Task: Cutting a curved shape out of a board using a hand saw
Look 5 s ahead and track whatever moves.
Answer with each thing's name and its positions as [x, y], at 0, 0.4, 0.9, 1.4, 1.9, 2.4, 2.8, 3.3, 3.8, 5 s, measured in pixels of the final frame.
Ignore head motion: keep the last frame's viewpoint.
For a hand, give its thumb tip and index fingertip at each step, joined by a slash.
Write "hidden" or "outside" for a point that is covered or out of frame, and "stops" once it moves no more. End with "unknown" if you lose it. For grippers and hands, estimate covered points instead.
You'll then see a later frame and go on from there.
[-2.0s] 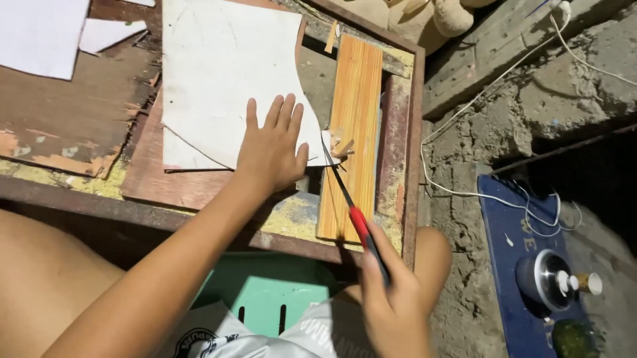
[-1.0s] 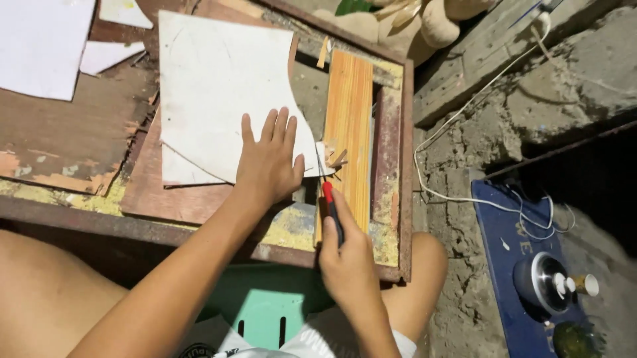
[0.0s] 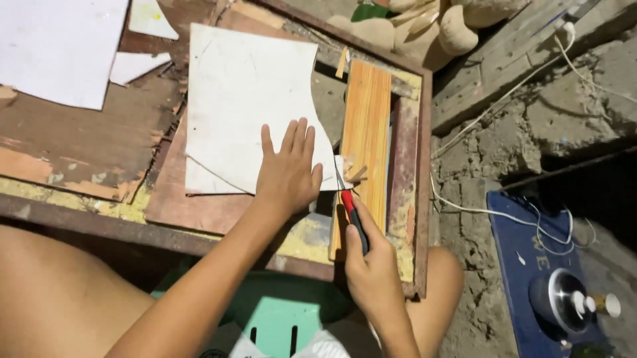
hand saw with red and black handle: [345, 194] [367, 245] [338, 178] [368, 244] [340, 181] [344, 158] [379, 242] [384, 279] [336, 175] [338, 179]
right hand: [351, 226]/[353, 195] [379, 299]/[385, 257] [341, 199]/[343, 174] [372, 271]/[372, 237] [348, 197]/[347, 177] [349, 188]/[349, 162] [396, 296]/[399, 259] [410, 343]/[401, 302] [341, 193]/[342, 170] [340, 198]/[340, 174]

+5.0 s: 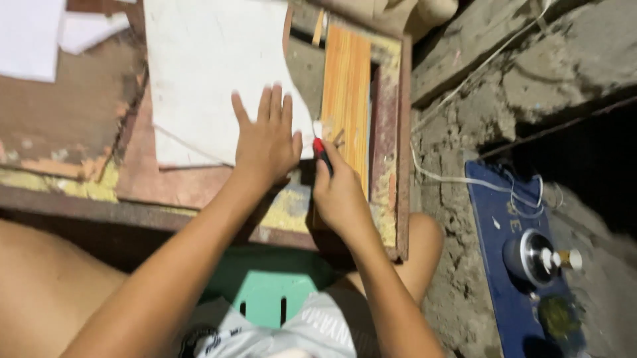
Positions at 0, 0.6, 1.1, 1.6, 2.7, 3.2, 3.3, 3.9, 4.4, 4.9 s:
hand saw with red and black handle: [317, 144] [366, 210] [381, 246] hidden [356, 171] [384, 252] [379, 245] [351, 204] [322, 141] [360, 214]
right hand: [321, 163]/[320, 139] [388, 261]/[386, 223] [404, 303]/[404, 262] unknown

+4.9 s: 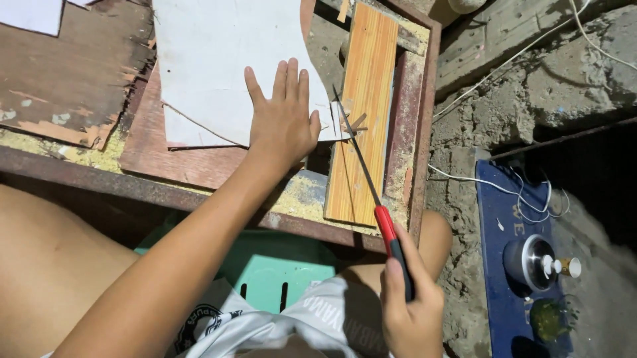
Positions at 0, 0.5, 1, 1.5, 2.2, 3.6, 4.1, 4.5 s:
hand saw with red and black handle: [379, 207] [391, 246] [397, 237] [336, 141] [386, 140] [377, 121] [379, 130] [379, 130]
left hand: [319, 112]/[305, 68] [319, 111]/[305, 68] [320, 112]/[306, 69] [314, 113]/[303, 69] [305, 145]/[309, 77] [307, 139]/[318, 99] [307, 138]/[315, 88] [259, 140]/[243, 79]
right hand: [391, 263]/[398, 224] [419, 305]/[413, 269] [427, 289]/[412, 248] [340, 153]/[334, 131] [376, 189]/[388, 154] [338, 143]/[337, 141] [383, 176]/[375, 180] [387, 128]/[374, 120]

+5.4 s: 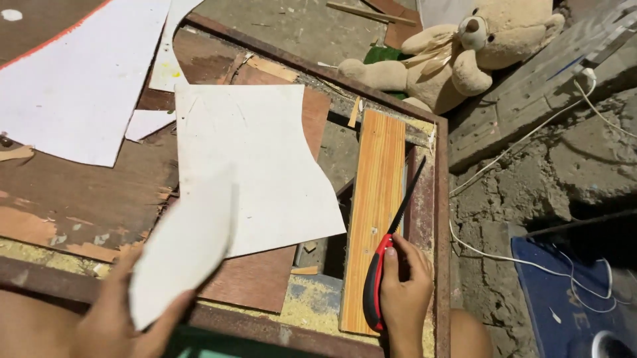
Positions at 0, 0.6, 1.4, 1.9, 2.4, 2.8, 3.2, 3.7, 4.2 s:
white board with a wavy edge: [254, 167] [254, 167] [254, 172] [333, 185] [269, 233] [261, 226] [258, 228] stops
white leaf-shaped cutout: [183, 249] [1, 244] [30, 237] [11, 239] [199, 266] [327, 244] [326, 240] [333, 233] [332, 231]
left hand: [185, 299]/[136, 250] [34, 299]/outside [46, 302]/outside [31, 303]/outside [217, 326]/[154, 278] [318, 317]/[297, 254] [312, 319]/[311, 262] [309, 329]/[323, 271] [321, 324]/[327, 261]
right hand: [392, 251]/[394, 235] [332, 248]/[344, 224] [324, 227]/[341, 193] [476, 202]/[516, 183] [375, 268]/[413, 230] [363, 288]/[390, 250] stops

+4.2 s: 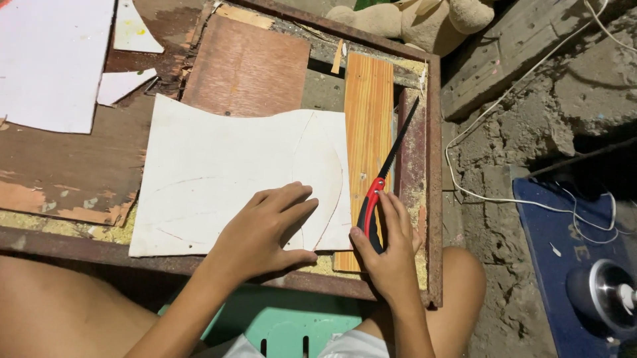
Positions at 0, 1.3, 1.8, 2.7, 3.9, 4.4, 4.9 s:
hand saw with red and black handle: [381, 178] [381, 178] [381, 178] [381, 178] [381, 178] [381, 178] [402, 192]
white board with a wavy edge: [244, 181] [239, 181] [239, 181] [240, 184] [242, 189] [239, 209] [241, 209]
white leaf-shaped cutout: [317, 175] [313, 173] [315, 173] [322, 179] [317, 179] [317, 203] [319, 202]
left hand: [313, 263]/[314, 205] [311, 246]/[306, 193] [318, 249]/[308, 194] [314, 218]/[314, 188] [321, 204]/[291, 122] [320, 227]/[293, 141] [315, 225]/[320, 160]
right hand: [354, 229]/[379, 192] [354, 229]/[378, 192] [354, 230]/[379, 192] [349, 231]/[381, 191] [353, 233]/[382, 191] [354, 232]/[383, 192] [390, 247]/[410, 196]

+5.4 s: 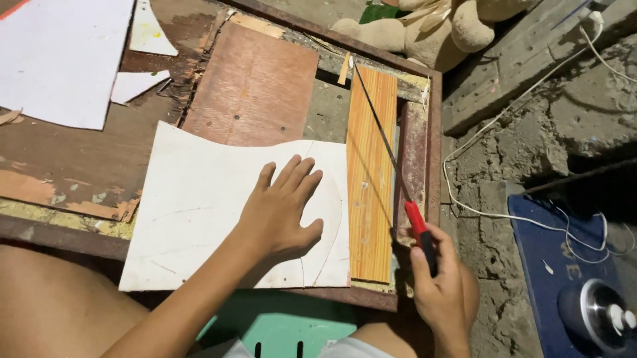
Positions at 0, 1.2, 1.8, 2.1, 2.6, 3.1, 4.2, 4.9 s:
hand saw with red and black handle: [409, 202] [404, 225] [385, 232] [380, 232] [373, 230] [372, 231] [389, 231] [390, 255]
right hand: [413, 252]/[418, 227] [413, 259]/[413, 220] [395, 263]/[392, 227] [389, 264]/[385, 227] [383, 266]/[379, 231] [382, 266]/[380, 229] [403, 258]/[395, 229] [405, 291]/[398, 257]

